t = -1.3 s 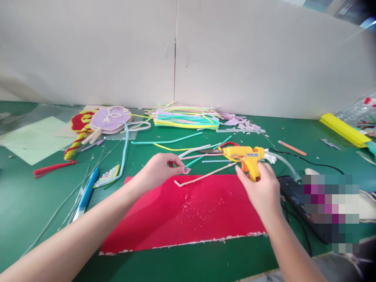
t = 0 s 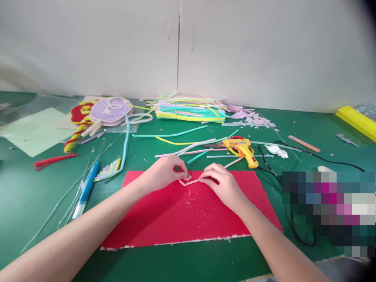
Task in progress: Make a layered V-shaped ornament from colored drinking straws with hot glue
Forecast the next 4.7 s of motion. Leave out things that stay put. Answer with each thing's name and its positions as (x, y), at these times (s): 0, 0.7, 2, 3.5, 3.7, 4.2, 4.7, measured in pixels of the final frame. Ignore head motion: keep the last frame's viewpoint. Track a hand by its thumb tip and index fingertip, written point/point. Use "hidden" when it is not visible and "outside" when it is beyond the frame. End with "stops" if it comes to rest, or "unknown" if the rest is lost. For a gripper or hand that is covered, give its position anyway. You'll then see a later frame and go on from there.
small layered V-shaped ornament: (187, 177) (188, 178) (188, 187) stops
left hand: (188, 174)/(187, 177) (189, 174)/(185, 179) (185, 182)/(187, 188) (180, 184)/(184, 186) stops
right hand: (202, 179)/(201, 180) (199, 180)/(199, 183) (200, 185)/(196, 187) (193, 190)/(190, 188) stops

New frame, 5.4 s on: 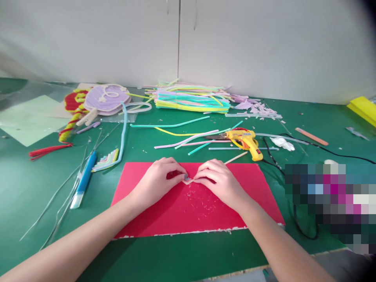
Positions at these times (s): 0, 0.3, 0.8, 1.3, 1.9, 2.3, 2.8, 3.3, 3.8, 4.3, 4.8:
yellow hot glue gun: (247, 141) (247, 141) (247, 141) (247, 141) (247, 141) (247, 141) (247, 141) (247, 141) (247, 141) (247, 141) (254, 132)
small layered V-shaped ornament: (187, 179) (187, 179) (187, 180) (186, 179) (198, 147) (192, 156) (189, 158) (189, 158) (183, 154) (172, 147) (171, 146)
pale pink bent straw: (216, 168) (216, 168) (217, 168) (217, 166) (260, 154) (256, 179) (253, 183) (255, 186) (264, 179) (257, 167) hidden
left hand: (184, 174)/(186, 178) (185, 176)/(186, 181) (179, 188)/(190, 178) (174, 189)/(186, 177) (176, 150)/(183, 154) (190, 162)/(190, 160) (192, 164)/(190, 163) (191, 164)/(191, 163) (186, 160)/(185, 158) (172, 153)/(173, 148) (171, 153)/(172, 148)
right hand: (196, 180)/(195, 181) (196, 180)/(195, 180) (197, 179)/(194, 180) (198, 180)/(197, 177) (223, 153)/(220, 157) (210, 159)/(208, 160) (205, 161)/(205, 161) (206, 160)/(205, 161) (285, 142)/(279, 132) (252, 153)/(251, 150) (259, 138)/(260, 135)

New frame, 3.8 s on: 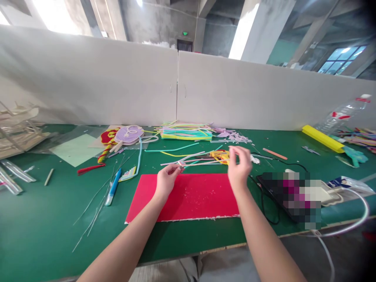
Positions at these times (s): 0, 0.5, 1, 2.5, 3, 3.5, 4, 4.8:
yellow hot glue gun: (223, 157) (225, 158) (229, 151) (229, 156) stops
small layered V-shaped ornament: (181, 164) (174, 159) (174, 158) (173, 158) (173, 157) (184, 162) (188, 165) (188, 164)
pale pink bent straw: (207, 160) (200, 153) (202, 150) (208, 146) (204, 144) (215, 166) stops
scissors with red and yellow handles: (216, 155) (216, 155) (216, 155) (231, 164) (228, 189) (215, 183) stops
left hand: (182, 167)/(182, 167) (175, 161)/(175, 161) (174, 161)/(174, 160) (175, 161)/(175, 161) (175, 161)/(175, 160) (184, 166)/(185, 167) (189, 169)/(189, 169) (187, 168)/(189, 169)
right hand: (232, 152)/(230, 148) (230, 165)/(230, 164) (233, 155)/(235, 153) (228, 157)/(230, 169) (226, 197)/(233, 193) (210, 192)/(217, 193) stops

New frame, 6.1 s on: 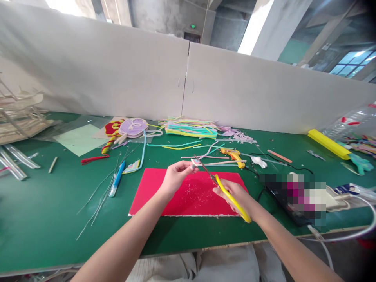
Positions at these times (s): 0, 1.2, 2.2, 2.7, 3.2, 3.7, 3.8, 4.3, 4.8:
scissors with red and yellow handles: (220, 184) (219, 167) stops
left hand: (196, 166)/(195, 167) (191, 163)/(191, 164) (192, 161)/(192, 164) (188, 160)/(189, 160) (194, 166)/(193, 168) stops
right hand: (211, 189)/(220, 192) (223, 171)/(219, 166) (198, 160)/(197, 162) (201, 160)/(202, 164) (198, 167)/(198, 169) (196, 167)/(196, 168) (197, 166)/(196, 166) (196, 167)/(196, 170) (197, 167)/(196, 170)

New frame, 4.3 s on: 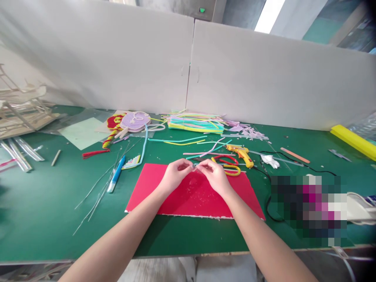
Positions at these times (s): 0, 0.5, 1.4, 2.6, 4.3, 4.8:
pale green straw: hidden hidden hidden hidden (221, 129) (213, 162)
left hand: (194, 166)/(193, 169) (195, 165)/(194, 169) (182, 163)/(183, 163) (181, 167)/(184, 167) unknown
right hand: (198, 166)/(198, 168) (198, 165)/(198, 168) (194, 169)/(196, 172) (195, 168)/(198, 171) (216, 136)/(209, 136) (209, 164)/(203, 163)

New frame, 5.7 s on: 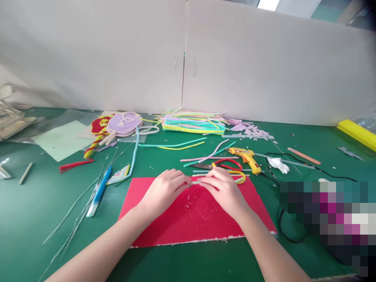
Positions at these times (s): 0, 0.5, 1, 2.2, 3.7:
pale green straw: (216, 180) (219, 187) (221, 194) (222, 187) (220, 187)
left hand: (189, 187)/(189, 186) (188, 188)/(191, 186) (188, 188)/(189, 187) (182, 178)/(188, 180) (187, 181)/(191, 186)
right hand: (203, 183)/(199, 181) (204, 188)/(196, 185) (198, 188)/(193, 187) (202, 189)/(197, 191) (195, 193)/(193, 194)

